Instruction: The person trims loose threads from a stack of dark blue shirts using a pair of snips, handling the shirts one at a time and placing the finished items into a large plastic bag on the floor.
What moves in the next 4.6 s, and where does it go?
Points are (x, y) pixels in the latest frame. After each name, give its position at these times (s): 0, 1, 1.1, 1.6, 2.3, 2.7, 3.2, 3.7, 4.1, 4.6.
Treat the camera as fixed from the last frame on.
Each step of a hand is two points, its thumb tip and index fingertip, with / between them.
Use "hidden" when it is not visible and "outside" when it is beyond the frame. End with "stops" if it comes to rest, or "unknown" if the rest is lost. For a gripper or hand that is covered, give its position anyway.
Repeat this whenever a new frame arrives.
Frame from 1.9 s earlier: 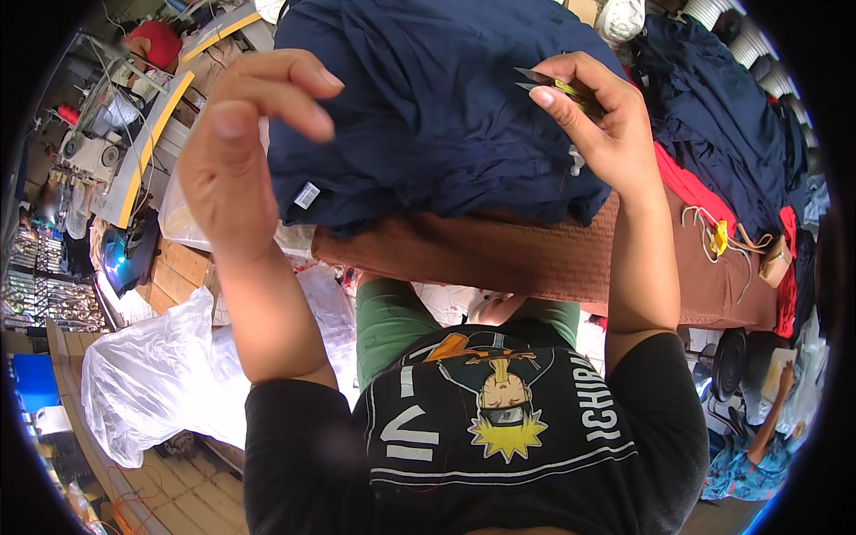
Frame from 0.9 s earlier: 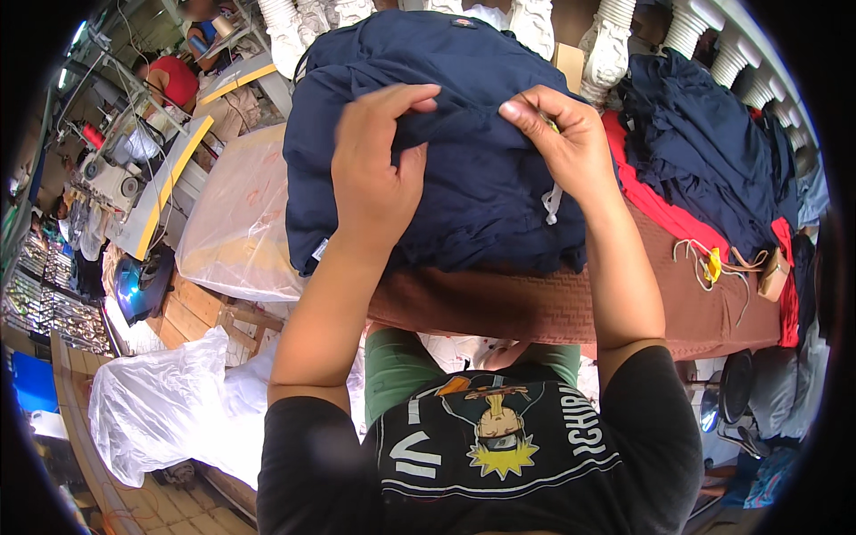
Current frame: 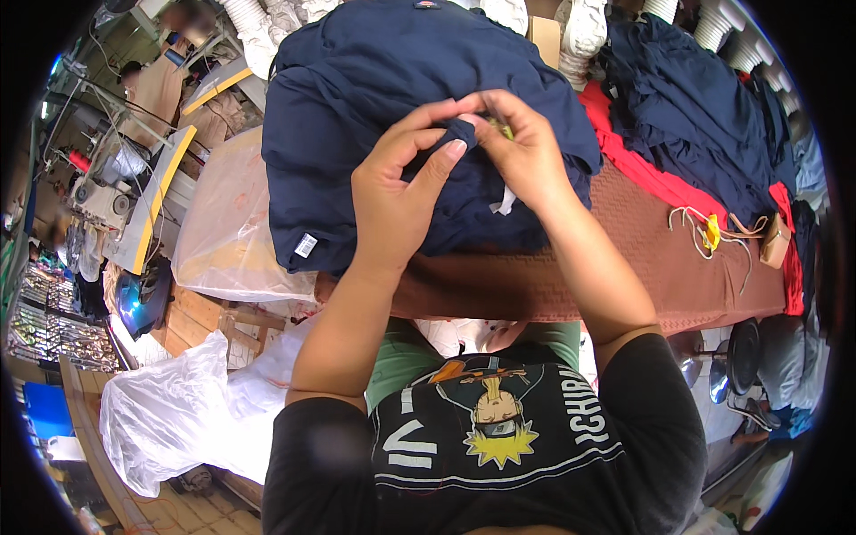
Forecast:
yellow and black thread snips: (499, 127) (520, 162) (508, 165) (520, 159) outside hidden hidden hidden (511, 185) (512, 170)
dark blue shirt: (431, 114) (422, 134) (424, 134) (424, 129) (429, 56) (426, 94) (442, 85) (445, 120) stops
left hand: (463, 144)/(454, 131) (442, 161)/(440, 158) (444, 162)/(443, 161) (452, 169)/(451, 158) (487, 89)/(508, 59) (422, 104)/(422, 84) (406, 106)/(416, 87) (392, 165)/(400, 157) (454, 183)/(469, 153) (436, 154)/(434, 145)
right hand: (462, 114)/(458, 113) (504, 183)/(508, 148) (499, 183)/(498, 152) (480, 169)/(473, 132) outside (573, 59)/(568, 42) (585, 47)/(576, 28) (500, 177)/(509, 161) (473, 179)/(477, 179) (498, 170)/(506, 146)

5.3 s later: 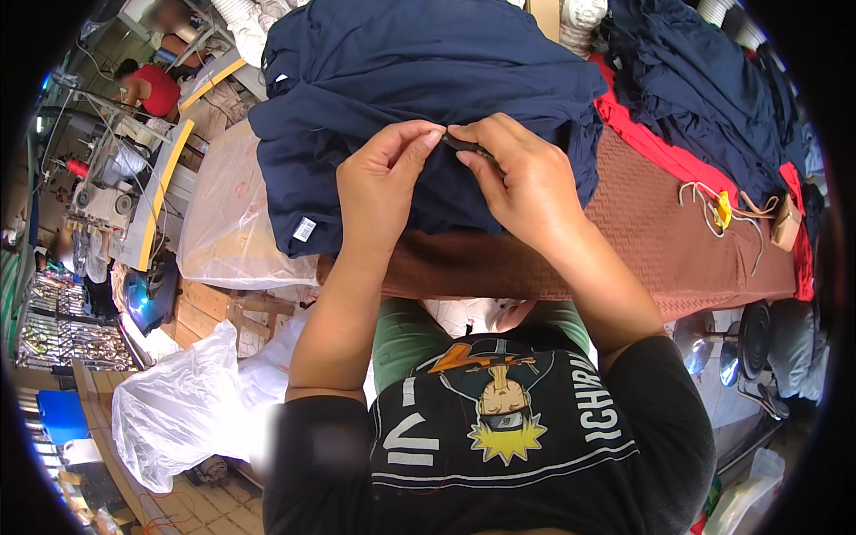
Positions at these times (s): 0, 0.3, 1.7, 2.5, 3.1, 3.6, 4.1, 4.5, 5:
yellow and black thread snips: (479, 148) (520, 136) (507, 130) (486, 131) (489, 134) (531, 143) (547, 141) (536, 171) (525, 205)
dark blue shirt: (431, 91) (432, 95) (422, 98) (421, 93) (413, 95) (415, 101) (420, 99) (415, 106) (428, 141)
left hand: (435, 133)/(436, 131) (455, 207)/(435, 159) (431, 145)/(437, 128) (428, 135)/(423, 136) (429, 136)/(422, 136) (407, 166)/(394, 123) (384, 193)/(383, 192) (426, 179)/(424, 164) (453, 313)/(440, 301)
right hand: (470, 154)/(465, 137) (501, 140)/(501, 103) (461, 139)/(464, 125) (473, 150)/(480, 118) (480, 141)/(483, 118) (488, 140)/(488, 124) (503, 132)/(501, 125) (484, 167)/(492, 149) (491, 202)/(490, 191)

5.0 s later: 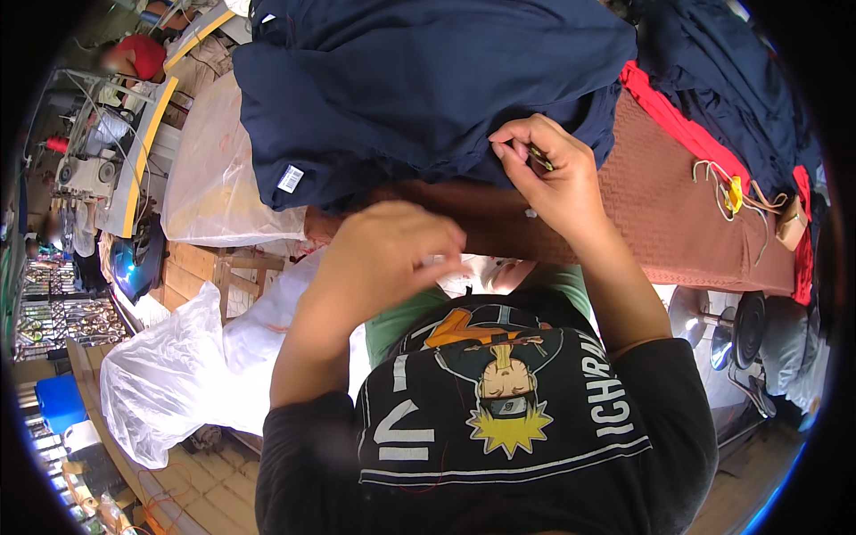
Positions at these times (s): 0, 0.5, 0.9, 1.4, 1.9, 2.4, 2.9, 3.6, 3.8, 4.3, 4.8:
yellow and black thread snips: (539, 156) (505, 162) (522, 163) (552, 134) (533, 144) (547, 131) (534, 168) (523, 164) (544, 133) (522, 163) (457, 176)
dark blue shirt: (431, 78) (432, 81) (431, 76) (444, 68) (445, 69) (456, 78) (442, 80) (440, 81) (435, 81) (435, 81) (428, 80)
left hand: (453, 273)/(439, 259) (439, 176)/(433, 169) (429, 149)/(425, 150) (486, 129)/(476, 129) (472, 120)/(471, 120) (375, 237)/(392, 222) (464, 161)/(462, 149) (467, 168)/(453, 163) (387, 188)/(370, 179) (389, 242)/(385, 234) (412, 191)/(400, 184)
right hand: (501, 151)/(501, 138) (483, 164)/(474, 144) (477, 164)/(472, 146) (503, 125)/(509, 121) (518, 151)/(536, 142) (524, 143)/(545, 127) (497, 175)/(519, 161) (497, 165)/(516, 153) (520, 141)/(540, 125) (498, 181)/(507, 146) (440, 179)/(428, 164)

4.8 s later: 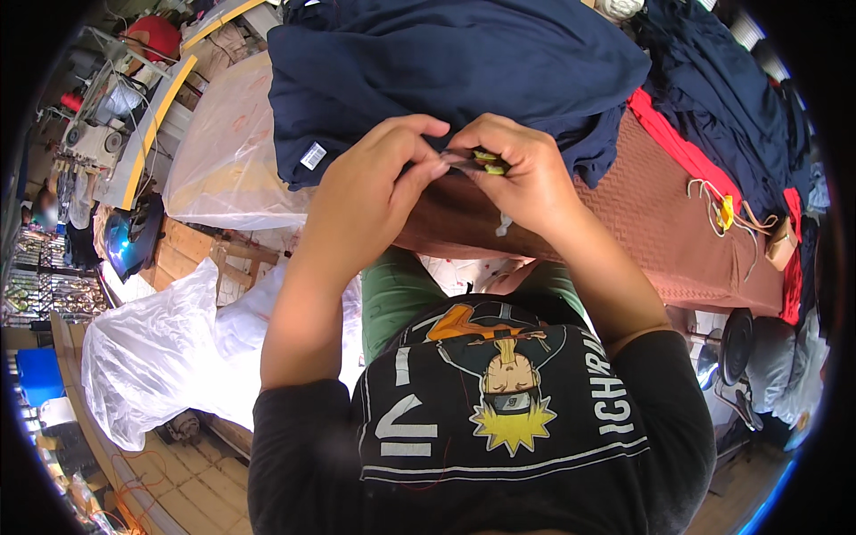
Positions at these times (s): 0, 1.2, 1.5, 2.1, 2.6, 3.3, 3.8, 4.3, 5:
yellow and black thread snips: (481, 162) (511, 135) (520, 128) (538, 68) (521, 10) (585, 36) (714, 116) (660, 61) (647, 70)
dark blue shirt: (457, 78) (448, 51) (451, 56) (427, 40) (427, 40) (432, 33) (495, 38) (530, 3) (433, 54)
left hand: (446, 165)/(434, 159) (449, 124)/(448, 118) (447, 115)/(447, 117) (169, 457)/(235, 454) (349, 93)/(347, 66) (381, 15)/(351, 2) (479, 25)/outside outside (252, 34)/(276, 38)
right hand: (465, 164)/(457, 148) (658, 435)/(640, 409) (505, 145)/(503, 118) (515, 86)/(513, 56) (502, 19)/outside (557, 36)/(565, 14) (696, 105)/(704, 94) (644, 50)/(647, 39) (616, 59)/(606, 75)

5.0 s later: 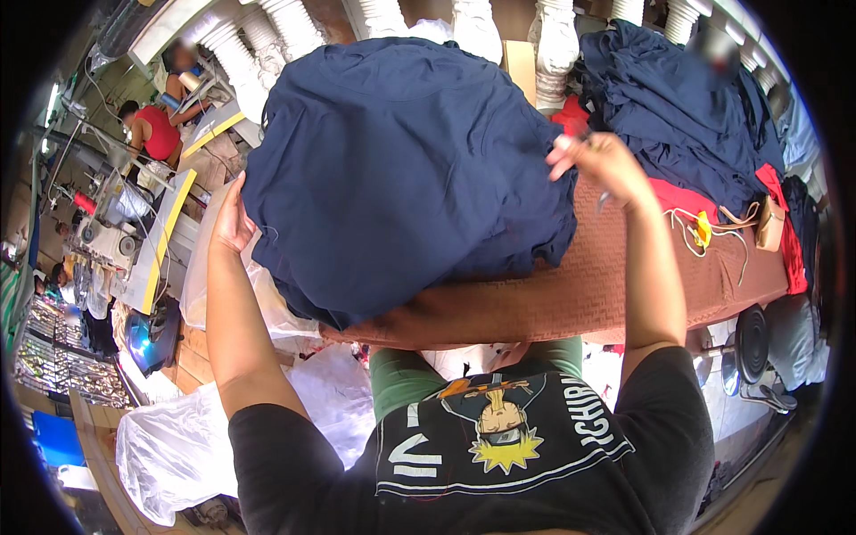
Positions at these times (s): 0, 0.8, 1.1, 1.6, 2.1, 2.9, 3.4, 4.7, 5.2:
yellow and black thread snips: (586, 139) (531, 202) (520, 196) (590, 144) (563, 73) (618, 153) hidden (363, 112) (586, 138)
dark blue shirt: (399, 174) (400, 181) (391, 180) (398, 185) (415, 196) (390, 231) (246, 225) hidden (236, 257)
left hand: (244, 166)/(266, 167) (264, 279)/(279, 274) (300, 220)/(284, 212) (249, 174)/(238, 171) (252, 177)/(242, 163) (268, 241)/(278, 226) (27, 310)/(30, 298) unknown
right hand: (555, 141)/(551, 157) (498, 206)/(524, 214) (491, 204)/(512, 212) (550, 136)/(567, 151) (555, 78)/(537, 59) (581, 160)/(572, 146) unknown

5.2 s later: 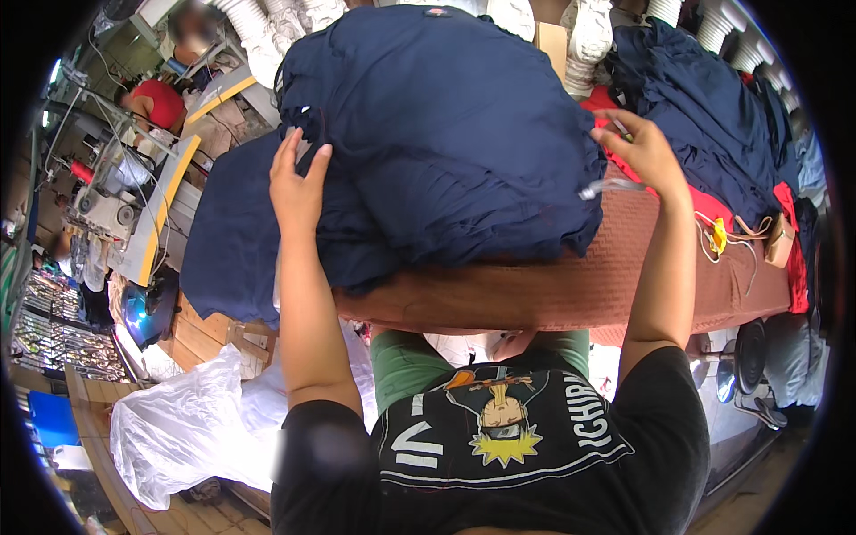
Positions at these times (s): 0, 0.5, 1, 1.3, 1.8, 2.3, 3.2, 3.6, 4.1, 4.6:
yellow and black thread snips: (621, 130) (631, 144) (686, 14) (545, 89) (590, 174) (718, 198) (642, 193) (574, 126) (551, 223) (593, 187)
dark blue shirt: (448, 127) (453, 103) (443, 34) (416, 77) (413, 102) (348, 208) (447, 163) (443, 152) (428, 149) (443, 146)
left hand: (326, 148)/(297, 132) (311, 130)/(303, 146) outside (299, 37)/(303, 49) (280, 66)/(283, 66) unknown
right hand: (595, 134)/(601, 117) (605, 139)/(612, 149) (676, 5)/outside (498, 88)/(513, 74) (511, 193)/(487, 149) (616, 227)/(617, 191) (624, 180)/(622, 192) (539, 116)/(525, 101) (534, 223)/(539, 206) (565, 168)/(566, 155)

